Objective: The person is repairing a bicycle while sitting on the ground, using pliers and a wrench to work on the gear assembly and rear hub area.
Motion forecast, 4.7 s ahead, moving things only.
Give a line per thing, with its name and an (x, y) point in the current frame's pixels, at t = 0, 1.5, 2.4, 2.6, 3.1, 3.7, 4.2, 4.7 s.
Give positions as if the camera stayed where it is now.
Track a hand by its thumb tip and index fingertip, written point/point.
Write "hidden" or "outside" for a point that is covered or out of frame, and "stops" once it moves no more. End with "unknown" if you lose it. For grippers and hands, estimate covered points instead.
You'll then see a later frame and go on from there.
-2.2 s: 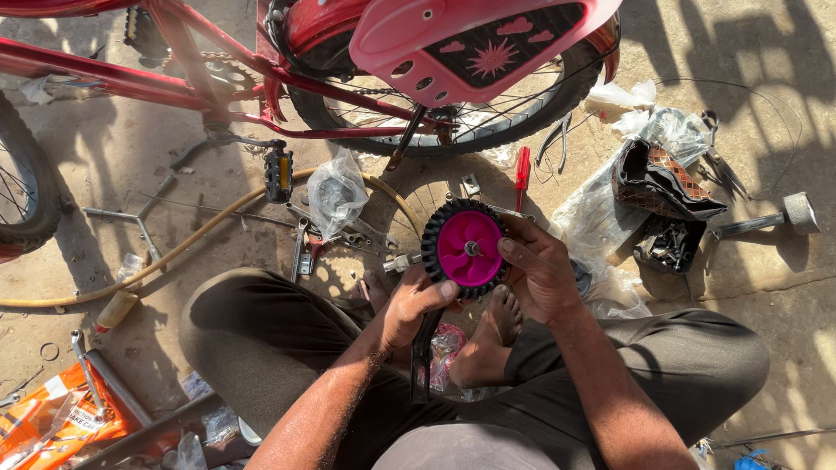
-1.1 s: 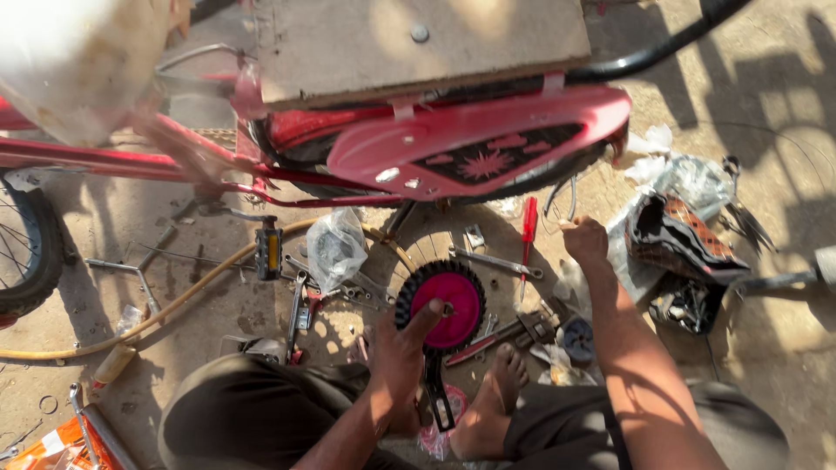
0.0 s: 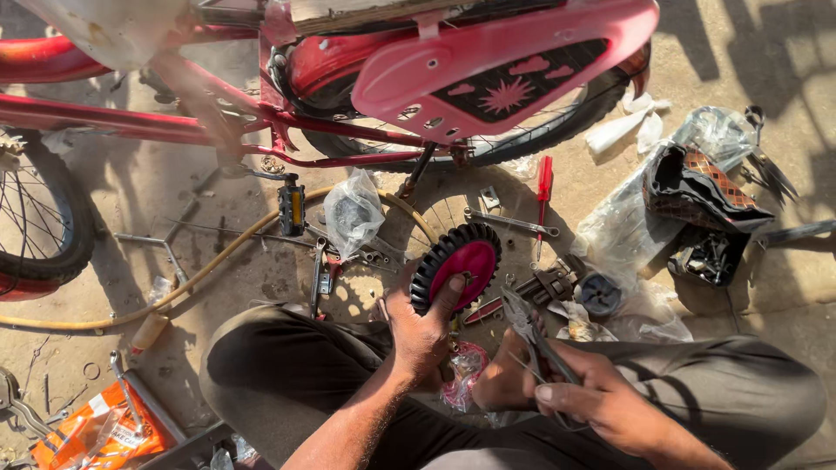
pink and black training wheel with bracket: (457, 270) (476, 295) (474, 296) (476, 295) (479, 296) (474, 285) (474, 287) (482, 299)
metal pliers: (538, 345) (542, 381) (541, 384) (544, 383) (549, 379) (610, 320) (626, 388) (519, 420)
left hand: (459, 279)/(447, 261) (483, 310)/(465, 276) (481, 313)/(465, 279) (483, 313)/(467, 280) (485, 312)/(471, 280) (473, 291)/(465, 271) (475, 292)/(470, 271) (484, 312)/(476, 285)
right hand: (540, 391)/(528, 380) (546, 379)/(514, 357) (545, 377)/(533, 392) (543, 377)/(523, 371) (545, 375)/(532, 375) (580, 328)/(579, 319) (593, 379)/(586, 354) (549, 426)/(515, 376)

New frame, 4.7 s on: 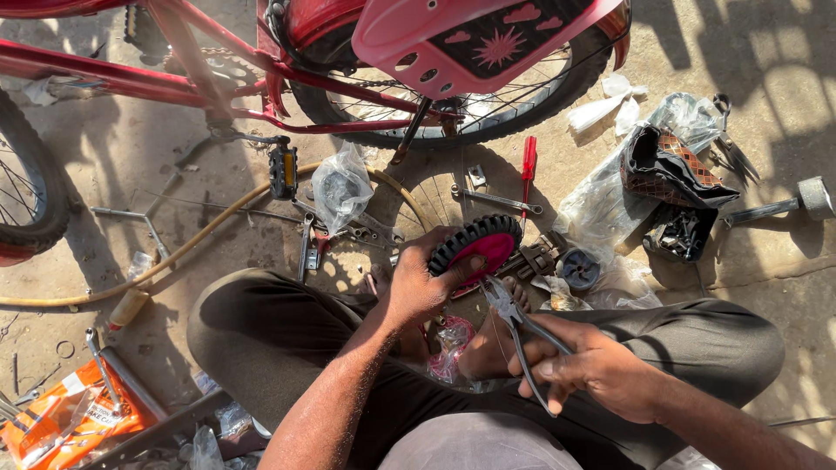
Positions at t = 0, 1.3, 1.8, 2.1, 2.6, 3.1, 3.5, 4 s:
pink and black training wheel with bracket: (475, 252) (452, 242) (477, 266) (467, 258) (451, 253) (444, 246) (448, 242) (452, 239)
metal pliers: (519, 326) (596, 322) (586, 237) (530, 255) (525, 257) (513, 252) (522, 254) (513, 255)
left hand: (479, 262)/(470, 241) (431, 221)/(452, 222) (459, 236)/(482, 248) (453, 236)/(477, 243) (453, 237)/(477, 236) (444, 246)/(463, 238) (440, 243)/(458, 230) (446, 247)/(453, 227)
right hand: (540, 367)/(506, 329) (559, 345)/(529, 314) (586, 271)/(582, 211) (551, 260)/(519, 225) (546, 254)/(506, 227) (531, 265)/(505, 218) (522, 273)/(526, 223) (517, 282)/(520, 227)

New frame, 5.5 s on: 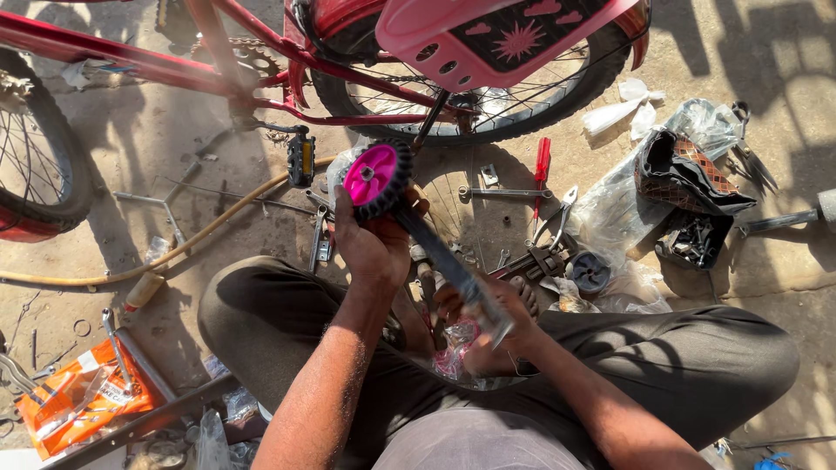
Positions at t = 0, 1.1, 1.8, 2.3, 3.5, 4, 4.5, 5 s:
pink and black training wheel with bracket: (378, 179) (473, 260) (442, 196) stops
small metal bracket washer: (490, 175) (490, 175) (490, 175) (490, 175) (462, 128) (462, 130) (462, 123) (477, 122)
left hand: (334, 189)/(374, 165) (402, 151)/(389, 127) (409, 149)/(411, 136) (407, 146)/(415, 130) (412, 158)/(412, 143) (414, 152)/(411, 139) (421, 155)/(412, 139) (420, 150)/(413, 130)
right hand: (464, 299)/(445, 264) (466, 189)/(469, 193) (453, 152)/(459, 146) (494, 152)/(496, 146) (470, 139)/(471, 127) (469, 139)/(475, 138) (450, 135)/(460, 136) (501, 108)/(503, 111)

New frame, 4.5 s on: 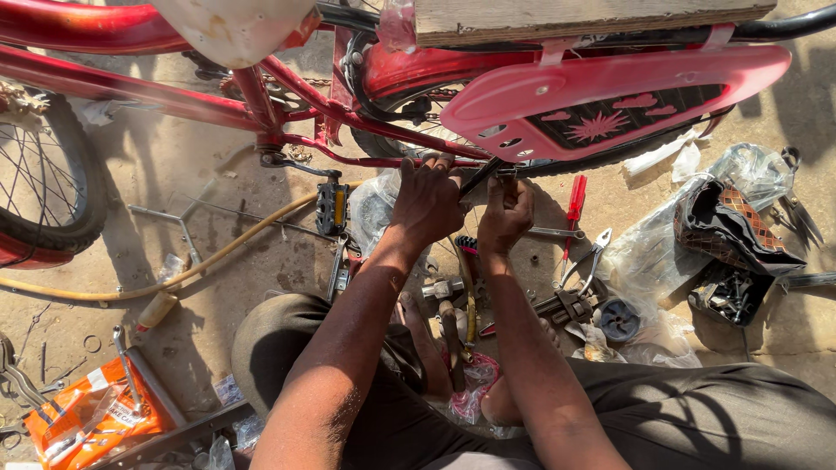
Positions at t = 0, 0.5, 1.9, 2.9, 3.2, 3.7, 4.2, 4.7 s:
left hand: (464, 206)/(455, 188) (463, 201)/(457, 178) (467, 199)/(456, 177) (478, 214)/(476, 176) (487, 190)/(484, 175) (495, 160)/(491, 143) (495, 172)/(494, 138) (496, 169)/(487, 152)
right hand: (493, 182)/(503, 183) (551, 159)/(552, 161) (545, 159)/(542, 165) (496, 159)/(489, 167) (524, 161)/(518, 168) (517, 138)/(516, 137) (515, 143)/(518, 138) (519, 144)/(523, 139)

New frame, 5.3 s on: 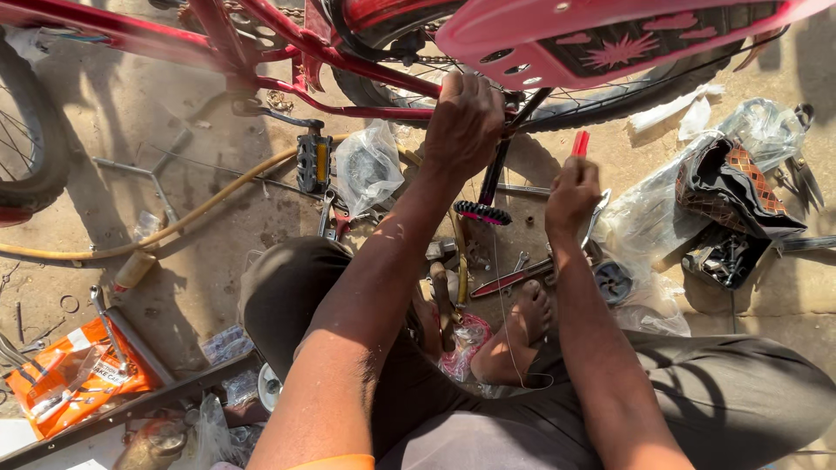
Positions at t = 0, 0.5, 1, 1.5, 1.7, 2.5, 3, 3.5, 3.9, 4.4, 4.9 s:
left hand: (493, 113)/(485, 108) (501, 114)/(495, 115) (505, 117)/(500, 117) (505, 116)/(504, 108) (505, 118)/(503, 111) (474, 104)/(471, 107) (482, 97)/(477, 102) (484, 105)/(479, 107) stops
right hand: (570, 163)/(565, 164) (535, 176)/(536, 176) (500, 138)/(510, 142) (509, 137)/(505, 143) (502, 137)/(508, 144) (495, 138)/(506, 139) (514, 136)/(492, 140) (515, 136)/(495, 144) (499, 133)/(502, 138) (497, 135)/(503, 137) (503, 138)/(505, 136)

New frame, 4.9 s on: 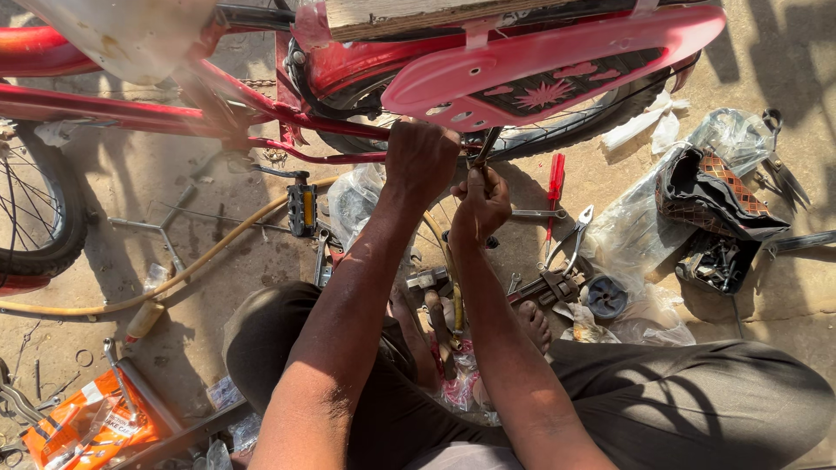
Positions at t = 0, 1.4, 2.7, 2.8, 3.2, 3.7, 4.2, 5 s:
double-ended ring wrench: (533, 214) (533, 214) (533, 214) (533, 214) (533, 214) (533, 214) (533, 214) (602, 202)
right hand: (477, 171)/(479, 168) (481, 172)/(471, 179) (483, 169)/(472, 178) (478, 174)/(466, 179) (484, 172)/(467, 182) (483, 168)/(469, 176) (511, 226)/(512, 232) (595, 194)/(604, 188)

